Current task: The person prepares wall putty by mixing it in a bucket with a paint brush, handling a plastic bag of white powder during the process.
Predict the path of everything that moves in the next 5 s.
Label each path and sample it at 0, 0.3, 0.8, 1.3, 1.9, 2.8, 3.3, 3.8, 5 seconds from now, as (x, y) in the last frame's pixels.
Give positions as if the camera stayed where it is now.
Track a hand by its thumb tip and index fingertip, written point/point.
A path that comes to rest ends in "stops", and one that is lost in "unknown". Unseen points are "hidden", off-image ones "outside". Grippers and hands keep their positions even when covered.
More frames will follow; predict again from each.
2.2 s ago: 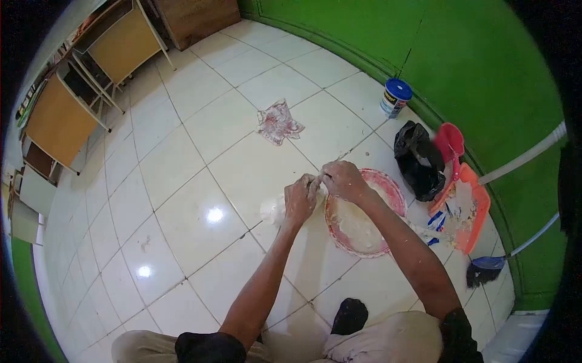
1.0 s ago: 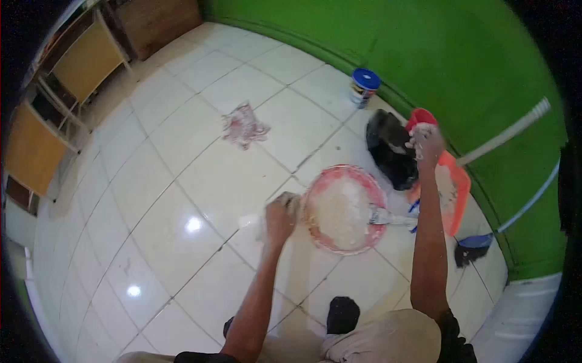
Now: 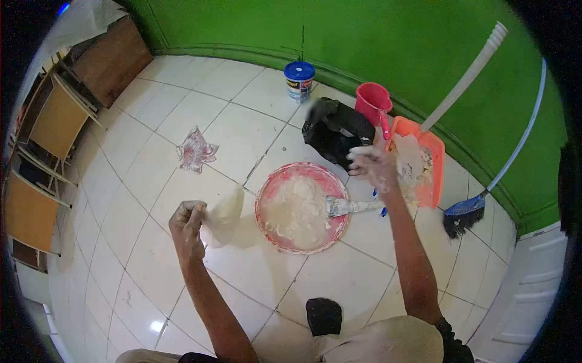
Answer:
plastic bag of white powder: (222, 216) (261, 221) (354, 284) (367, 268) (372, 265) (376, 264) (376, 262) (375, 263) (362, 264)
left hand: (202, 205)/(205, 207) (238, 205)/(241, 203) (355, 267)/(356, 263) (365, 243)/(363, 243) (372, 244)/(369, 241) (376, 243)/(371, 241) (370, 244)/(368, 241) (375, 244)/(371, 241) (364, 274)/(351, 247)
right hand: (358, 158)/(354, 151) (286, 215)/(282, 181) (355, 282)/(359, 276) (371, 247)/(374, 247) (380, 241)/(380, 241) (381, 243)/(381, 242) (385, 243)/(383, 240) (378, 246)/(381, 246) (370, 242)/(373, 241)

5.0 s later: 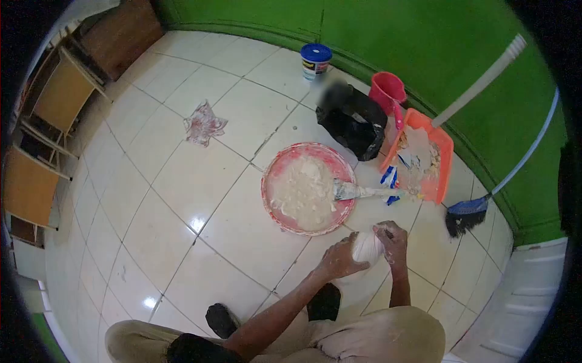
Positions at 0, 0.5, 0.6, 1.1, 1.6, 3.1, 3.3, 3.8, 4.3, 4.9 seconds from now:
plastic bag of white powder: (366, 250) (342, 216) (340, 217) (333, 207) (336, 208) (319, 208) (321, 207) (322, 196) (327, 187) (322, 190)
left hand: (366, 261)/(355, 233) (335, 206)/(343, 197) (322, 199)/(339, 194) (311, 196)/(326, 192) (310, 194)/(328, 192) (304, 194)/(309, 189) (304, 193)/(308, 186) (310, 185)/(307, 176) (311, 181)/(309, 177) (318, 192)/(302, 175)
right hand: (376, 229)/(378, 229) (332, 176)/(352, 173) (323, 174)/(342, 167) (313, 180)/(324, 177) (313, 183)/(325, 175) (299, 187)/(312, 177) (304, 183)/(317, 175) (305, 166)/(320, 166) (313, 161)/(321, 157) (300, 161)/(306, 158)

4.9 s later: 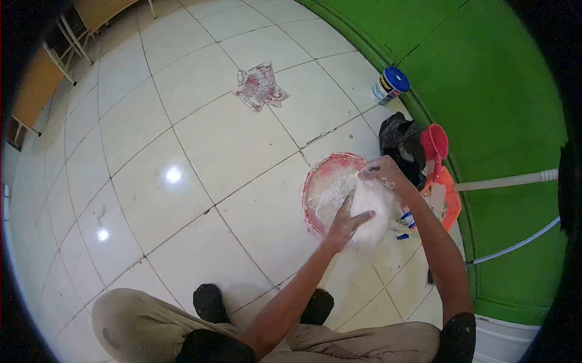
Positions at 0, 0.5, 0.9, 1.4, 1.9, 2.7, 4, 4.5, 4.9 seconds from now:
plastic bag of white powder: (371, 211) (374, 218) (371, 221) (371, 221) (373, 218) (369, 216) (388, 251) (380, 247) (369, 237)
left hand: (373, 214)/(356, 189) (377, 221)/(358, 188) (377, 220)/(363, 191) (375, 217)/(365, 193) (375, 215)/(361, 194) (356, 201)/(359, 203) (377, 242)/(378, 241) (365, 240)/(368, 238) (349, 233)/(355, 229)
right hand: (362, 177)/(365, 175) (364, 179)/(368, 178) (365, 178)/(368, 176) (368, 174)/(371, 171) (366, 175)/(372, 180) (365, 178)/(369, 181) (389, 220)/(396, 225) (369, 211)/(375, 210) (353, 198)/(361, 198)

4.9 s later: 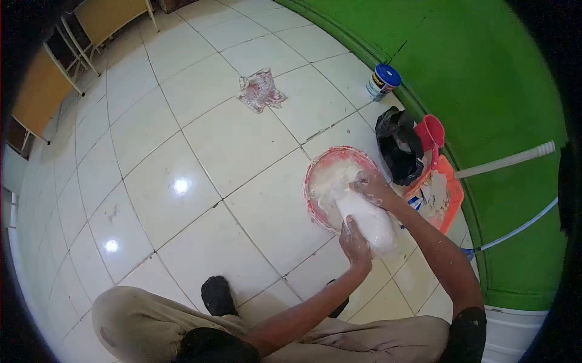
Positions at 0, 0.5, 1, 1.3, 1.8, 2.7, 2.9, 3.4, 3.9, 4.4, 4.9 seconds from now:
plastic bag of white powder: (369, 221) (373, 223) (363, 203) (361, 202) (360, 204) (370, 231) (377, 237) (385, 242) (387, 234) (384, 217) (372, 207)
left hand: (349, 215)/(355, 213) (356, 217)/(357, 213) (348, 189)/(345, 188) (344, 187)/(345, 184) (343, 191)/(343, 188) (353, 220)/(347, 223) (361, 227)/(355, 227) (370, 232)/(371, 229) (375, 221)/(369, 214) (371, 203)/(369, 200) (358, 195)/(357, 192)
right hand: (352, 184)/(360, 185) (358, 199)/(362, 194) (358, 170)/(359, 171) (351, 166)/(355, 171) (347, 169)/(351, 169) (351, 215)/(353, 203) (360, 219)/(362, 204) (371, 224)/(374, 219) (381, 201)/(383, 204) (380, 178)/(380, 184) (367, 171)/(368, 171)

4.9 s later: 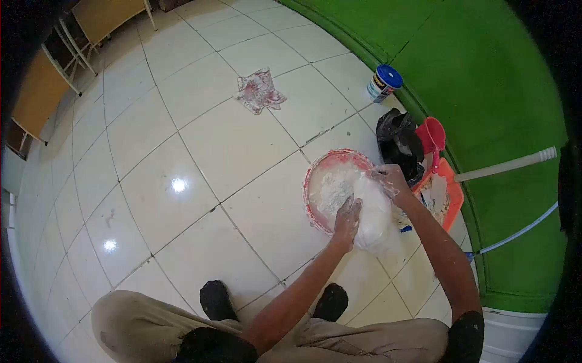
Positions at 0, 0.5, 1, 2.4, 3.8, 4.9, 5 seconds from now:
plastic bag of white powder: (373, 212) (366, 208) (367, 208) (374, 238) (378, 230) (361, 235) (365, 240)
left hand: (359, 200)/(358, 197) (352, 193)/(355, 192) (353, 195)/(356, 197) (354, 232)/(362, 235) (362, 220)/(355, 214) (342, 230)/(341, 228) (344, 233)/(344, 230)
right hand: (368, 175)/(369, 175) (367, 172)/(361, 171) (364, 173)/(363, 177) (359, 211)/(365, 208) (368, 199)/(373, 198) (339, 220)/(341, 207) (342, 222)/(341, 211)

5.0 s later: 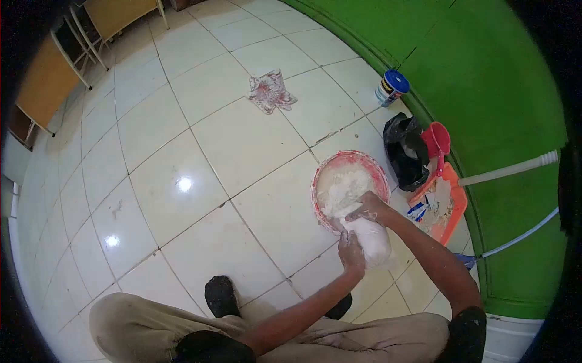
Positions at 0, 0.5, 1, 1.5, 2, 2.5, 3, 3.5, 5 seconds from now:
plastic bag of white powder: (371, 239) (386, 236) (389, 211) (370, 201) (333, 176) (290, 158) stops
putty-covered paint brush: hidden hidden hidden (399, 213) (399, 213) (390, 212) (401, 192) (388, 188) (399, 185)
left hand: (351, 231)/(350, 229) (372, 224)/(371, 219) (377, 199)/(376, 196) (364, 191)/(356, 182) (326, 164)/(322, 153) (284, 149)/(278, 141) (287, 148)/(278, 141) (288, 153)/(274, 144) (290, 156)/(274, 144)
right hand: (349, 220)/(348, 210) (378, 211)/(381, 208) (388, 182)/(391, 185) (389, 179)/(388, 178) (364, 168)/(360, 160) (394, 223)/(396, 205) (407, 202)/(401, 192) (392, 194)/(392, 192) (407, 190)/(405, 188)

